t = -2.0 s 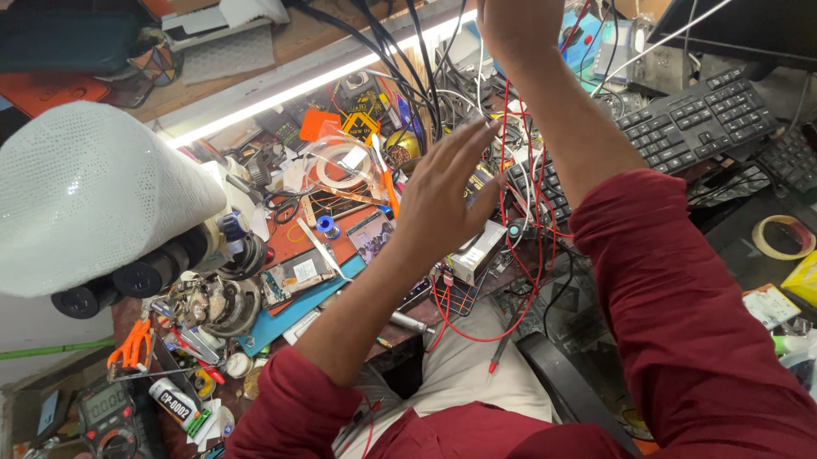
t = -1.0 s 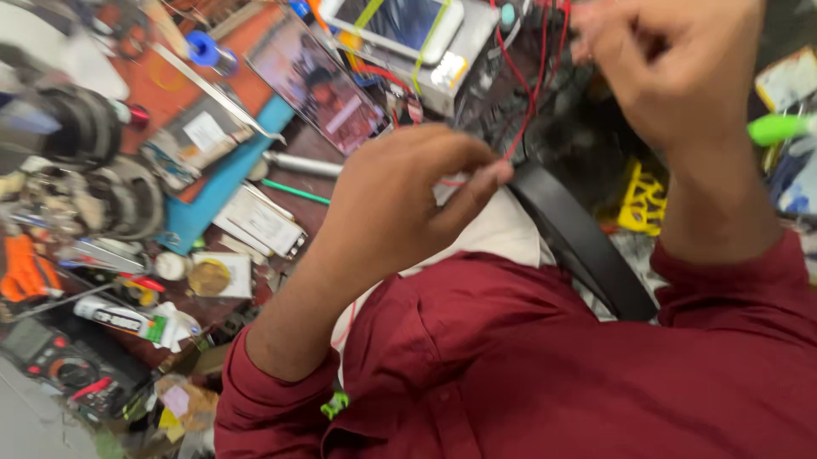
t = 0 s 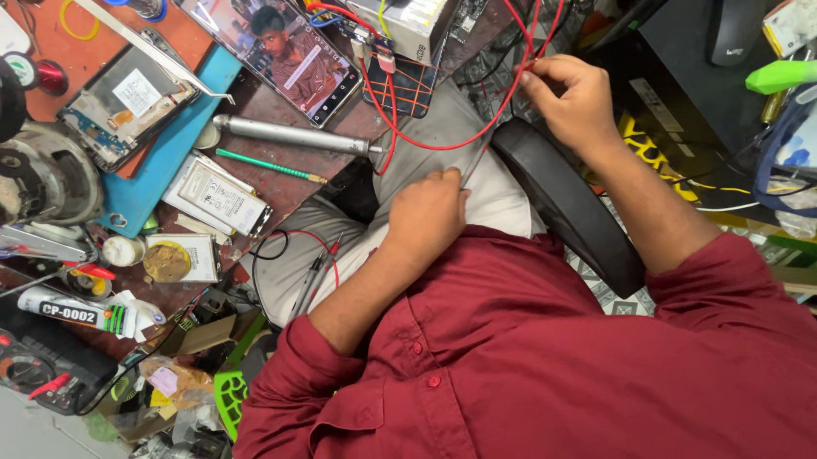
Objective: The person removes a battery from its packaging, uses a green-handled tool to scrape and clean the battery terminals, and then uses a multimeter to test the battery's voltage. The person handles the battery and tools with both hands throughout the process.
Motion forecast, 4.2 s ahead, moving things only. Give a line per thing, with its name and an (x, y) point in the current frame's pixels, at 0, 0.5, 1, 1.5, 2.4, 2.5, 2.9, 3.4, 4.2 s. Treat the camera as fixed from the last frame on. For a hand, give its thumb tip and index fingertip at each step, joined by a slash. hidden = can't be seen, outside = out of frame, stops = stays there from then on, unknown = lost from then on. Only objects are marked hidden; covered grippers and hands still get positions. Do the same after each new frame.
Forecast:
gray test probe with red tip and lead: (477, 156) (473, 207) (462, 212) (373, 302) (266, 263) (265, 260) (171, 284) (170, 291) (322, 284)
thin red wire with taped joint: (529, 57) (544, 155) (507, 154) (400, 229) (376, 204) (378, 203) (395, 233) (399, 176) (393, 210)
left hand: (466, 194)/(450, 189) (431, 226)/(424, 215) (419, 242)/(417, 230) (345, 326)/(373, 310) (281, 268)/(239, 286) (270, 265)/(230, 286) (200, 298)/(223, 281) (217, 295)/(221, 270) (306, 314)/(298, 287)
right hand: (518, 63)/(517, 63) (587, 100)/(567, 86) (560, 99)/(544, 92) (448, 210)/(446, 193) (386, 175)/(364, 136) (387, 180)/(365, 124) (408, 203)/(382, 187) (409, 175)/(398, 162) (385, 224)/(374, 212)

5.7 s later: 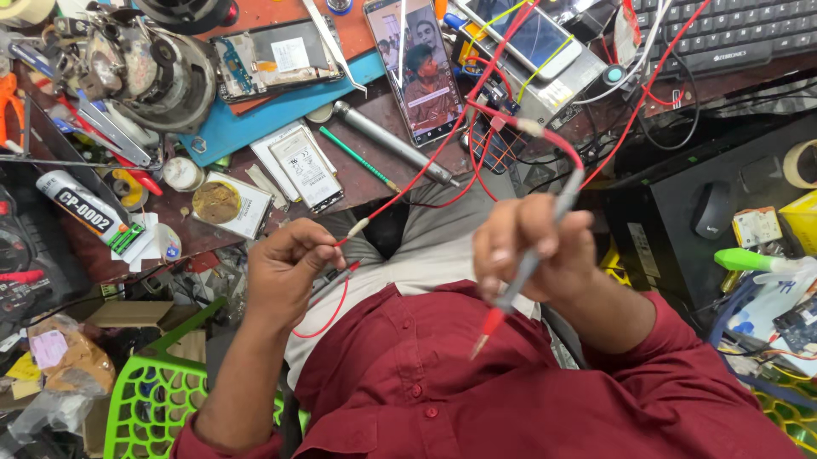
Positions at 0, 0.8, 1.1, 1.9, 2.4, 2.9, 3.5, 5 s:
gray test probe with red tip and lead: (532, 255) (395, 299) (524, 383) (364, 211) (370, 187) (371, 176) (370, 164) (403, 217)
thin red wire with taped joint: (359, 227) (313, 211) (333, 207) (349, 220) (346, 200) (344, 187) (347, 177) (375, 164)
left hand: (328, 247)/(328, 240) (273, 234)/(263, 219) (318, 224)/(316, 216) (323, 233)/(333, 231) (324, 210)/(331, 203) (318, 189)/(334, 192) (330, 186)/(345, 184) (324, 179)/(340, 181)
right hand: (582, 224)/(549, 259) (398, 320)/(401, 304) (467, 404)/(449, 369) (372, 247)/(367, 242) (360, 212)/(376, 215) (349, 191)/(368, 200) (343, 174)/(366, 184) (380, 205)/(381, 198)

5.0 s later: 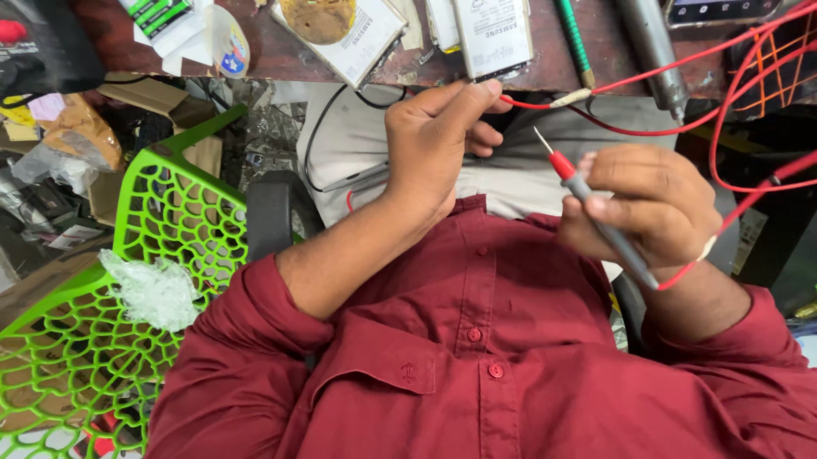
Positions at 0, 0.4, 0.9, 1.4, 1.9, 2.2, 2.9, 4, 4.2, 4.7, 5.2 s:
gray test probe with red tip and lead: (603, 221) (575, 174) (566, 160) (545, 153) (548, 155) (545, 153) (541, 156) (543, 158) (543, 159) (545, 161) (539, 165)
thin red wire with taped joint: (571, 97) (570, 87) (571, 83) (558, 79) (558, 78) (559, 78) (551, 81) (554, 82) (555, 81) (557, 82) (547, 87)
left hand: (485, 88)/(499, 95) (485, 76)/(497, 86) (485, 74)/(497, 77) (477, 70)/(488, 81) (476, 70)/(485, 83) (476, 68)/(486, 82) (471, 71)/(478, 91) (474, 73)/(482, 95) (476, 73)/(484, 92) (476, 73)/(485, 92) (468, 84)/(474, 100)
right hand: (563, 176)/(590, 184) (547, 133)/(561, 138) (531, 123)/(551, 127) (518, 125)/(531, 123) (521, 123)/(533, 117) (520, 123)/(530, 117) (521, 126)/(526, 120) (518, 129)/(525, 124) (518, 130)/(526, 124) (518, 131)/(526, 125) (517, 139)/(525, 134)

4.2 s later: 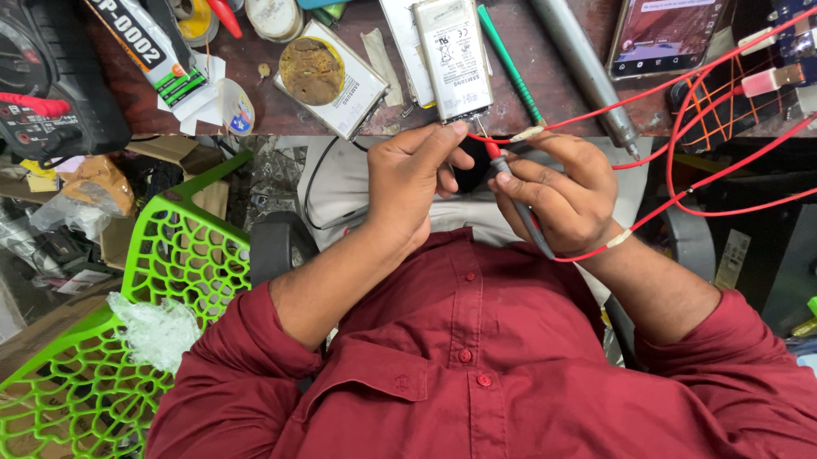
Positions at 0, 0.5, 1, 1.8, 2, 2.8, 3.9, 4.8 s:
gray test probe with red tip and lead: (521, 203) (522, 204) (518, 208) (509, 222) (507, 224) (584, 92) (586, 165) (535, 238)
thin red wire with taped joint: (527, 133) (529, 133) (522, 137) (496, 143) (498, 144) (497, 145) (512, 145) (520, 142)
left hand: (456, 128)/(465, 143) (457, 128)/(466, 144) (450, 137)/(457, 150) (434, 142)/(440, 151) (435, 145)/(443, 151) (434, 151)/(438, 164) (445, 147)/(448, 163) (451, 143)/(458, 156)
right hand: (497, 177)/(502, 173) (497, 177)/(502, 174) (497, 184)/(503, 181) (485, 200)/(494, 200) (486, 199)/(492, 198) (553, 58)/(581, 46) (573, 121)/(586, 125) (514, 196)/(516, 207)

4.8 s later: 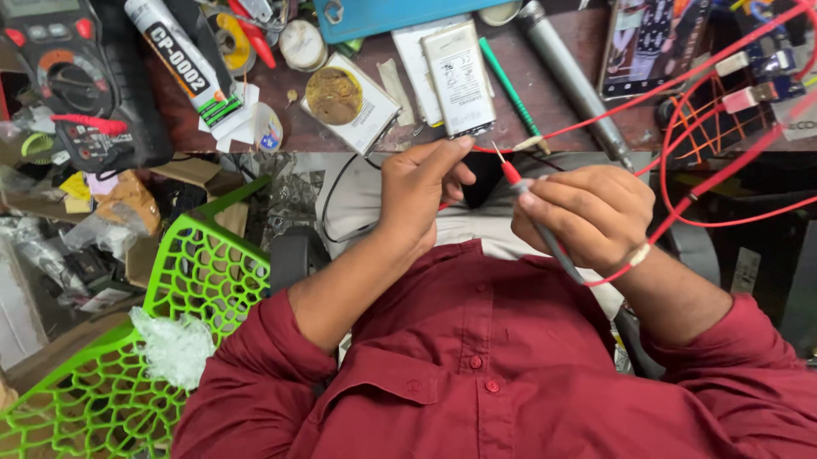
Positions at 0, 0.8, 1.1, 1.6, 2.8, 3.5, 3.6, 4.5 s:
gray test probe with red tip and lead: (543, 226) (527, 214) stops
right hand: (522, 188)/(524, 195) (509, 181)/(507, 183) (507, 178)/(505, 178) (504, 182)/(506, 181) (504, 186)/(506, 180) stops

